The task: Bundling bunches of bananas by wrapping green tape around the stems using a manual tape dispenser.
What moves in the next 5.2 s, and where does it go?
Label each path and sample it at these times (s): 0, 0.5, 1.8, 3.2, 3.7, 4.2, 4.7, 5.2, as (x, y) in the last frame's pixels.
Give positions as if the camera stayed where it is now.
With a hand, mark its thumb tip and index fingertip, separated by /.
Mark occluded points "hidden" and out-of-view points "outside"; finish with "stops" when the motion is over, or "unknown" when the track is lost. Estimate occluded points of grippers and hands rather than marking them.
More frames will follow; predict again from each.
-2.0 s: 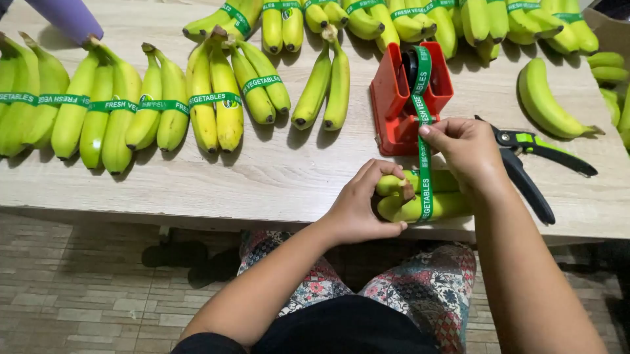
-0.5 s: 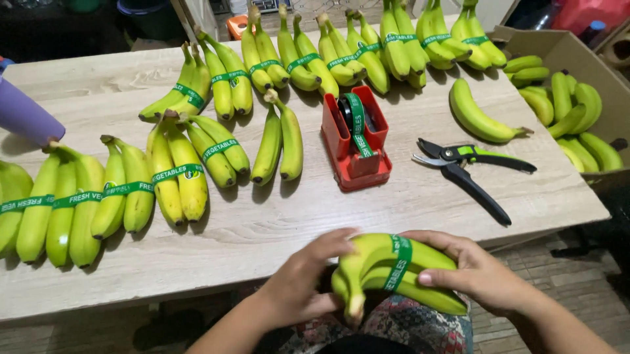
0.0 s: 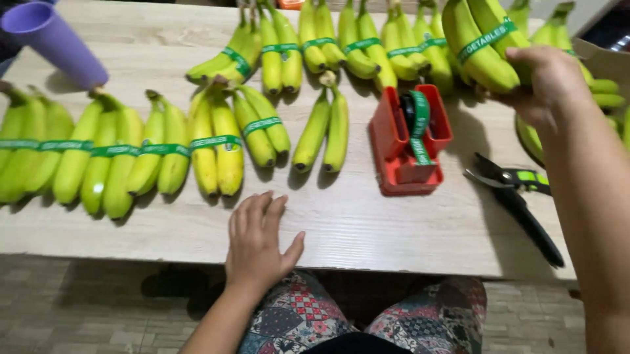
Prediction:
taped banana bunch: (482, 44) (428, 40) stops
long curved banana: (529, 136) (529, 136) (482, 222) (477, 228) (477, 228) (499, 267) hidden hidden
pair of green bananas: (312, 133) (312, 133) (311, 136) (343, 219) (358, 235) (381, 269) (415, 302) (421, 340)
small single banana: (337, 131) (337, 131) (338, 133) (544, 220) (500, 141) (537, 155) stops
left hand: (301, 233)/(283, 198) (300, 235)/(283, 203) (342, 127)/(325, 105) (375, 199)/(368, 172) (365, 197)/(359, 182) (382, 226)/(381, 200) (409, 264)/(396, 240) (420, 350)/(431, 280)
right hand: (507, 52)/(510, 47) (501, 9)/(502, 5) (493, 239)/(477, 223) (573, 166)/(583, 152) (511, 134)/(524, 106) (506, 262)/(510, 231) (406, 348)/(421, 249) outside/(405, 280)

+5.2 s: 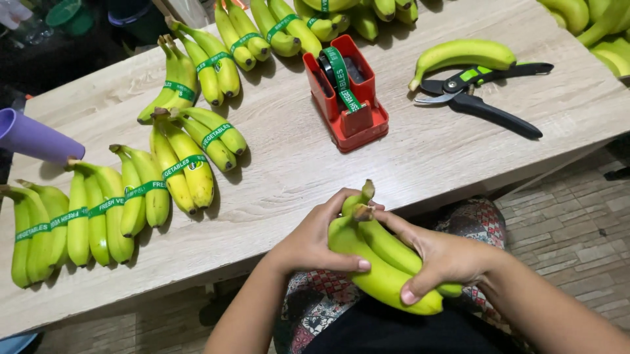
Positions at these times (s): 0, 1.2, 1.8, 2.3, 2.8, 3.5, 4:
pair of green bananas: (386, 261) (367, 181) (367, 177) (369, 177) (369, 167) (385, 162) (397, 159)
left hand: (368, 265)/(373, 206) (352, 222)/(326, 174) (351, 224)/(325, 170) (353, 212)/(330, 167) (363, 193)/(334, 155) (373, 199)/(341, 161) (378, 196)/(344, 150)
right hand: (403, 299)/(360, 215) (398, 189)/(398, 166) (393, 192)/(391, 174) (364, 97)/(371, 108) (350, 103)/(352, 108) (471, 286)/(468, 294) (415, 233)/(413, 238)

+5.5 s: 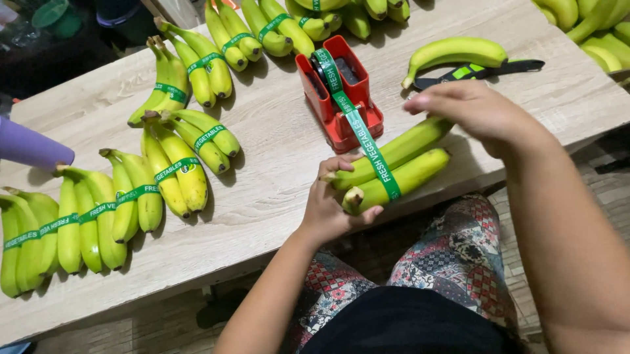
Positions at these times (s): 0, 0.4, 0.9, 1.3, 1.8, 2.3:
pair of green bananas: (392, 169) (384, 173) (390, 181) (389, 196) (428, 224) (389, 214)
left hand: (379, 210)/(351, 170) (381, 208)/(350, 168) (381, 216)/(359, 183) (376, 233)/(380, 210) (389, 252)/(394, 251) (350, 218)/(331, 165)
right hand: (414, 102)/(403, 105) (349, 123)/(355, 128) (357, 130)/(359, 132) (364, 163)/(365, 164) (398, 196)/(369, 173) (390, 214)/(377, 182)

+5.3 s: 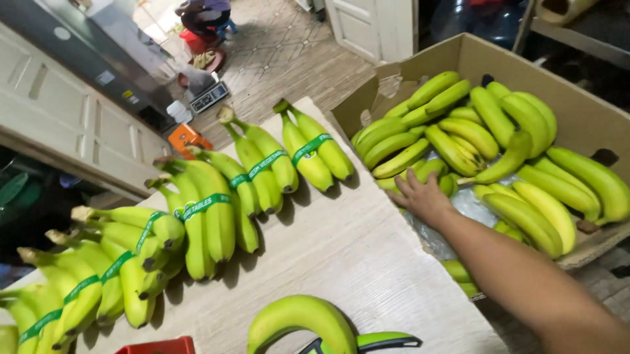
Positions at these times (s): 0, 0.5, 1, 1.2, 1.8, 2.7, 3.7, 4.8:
pair of long green bananas: (425, 177) (450, 162) outside hidden outside outside outside outside
right hand: (408, 199)/(389, 194) (456, 185)/(479, 129) unknown

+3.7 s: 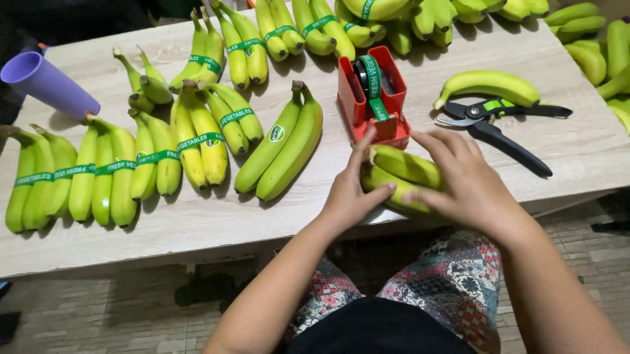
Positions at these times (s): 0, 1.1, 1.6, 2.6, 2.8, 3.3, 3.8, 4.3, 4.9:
pair of long green bananas: (404, 180) (391, 174) (389, 173) (411, 183) (422, 180) (427, 170) (417, 184) (406, 196) (391, 193)
left hand: (396, 186)/(374, 127) (388, 210)/(362, 155) (389, 198)/(362, 153) (393, 214)/(362, 170) (398, 211)/(366, 164) (402, 205)/(362, 154) (396, 215)/(360, 164) (394, 226)/(366, 177) (395, 222)/(370, 174)
right hand: (406, 196)/(412, 133) (424, 130)/(425, 136) (380, 107)/(377, 107) (450, 298)/(448, 302) (426, 269)/(426, 282) (397, 167)/(393, 163) (408, 154)/(384, 165) (458, 122)/(426, 139) (389, 137)/(397, 144)

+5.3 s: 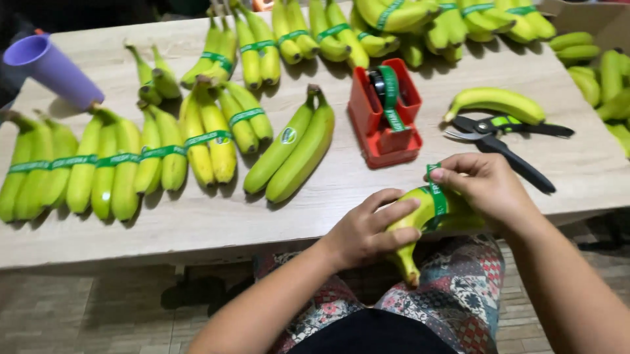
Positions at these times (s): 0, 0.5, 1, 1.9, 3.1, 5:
small single banana: (497, 100) (497, 100) (497, 100) (497, 100) (497, 100) (526, 111)
pair of long green bananas: (433, 211) (451, 243) (436, 231) (262, 42) (250, 36) (250, 36)
green banana pair with sticker: (292, 148) (292, 148) (292, 148) (292, 148) (291, 200) (346, 157)
large single green banana: hidden hidden hidden hidden (440, 266) (539, 215)
left hand: (409, 237)/(413, 232) (428, 265)/(429, 278) (378, 256)/(365, 194) (251, 35)/(238, 39) (338, 193)/(346, 170) (503, 211)/(462, 138)
right hand: (431, 174)/(431, 177) (450, 215)/(425, 209) (448, 246)/(436, 199) (415, 194)/(429, 171) (422, 219)/(409, 213) (520, 143)/(524, 120)

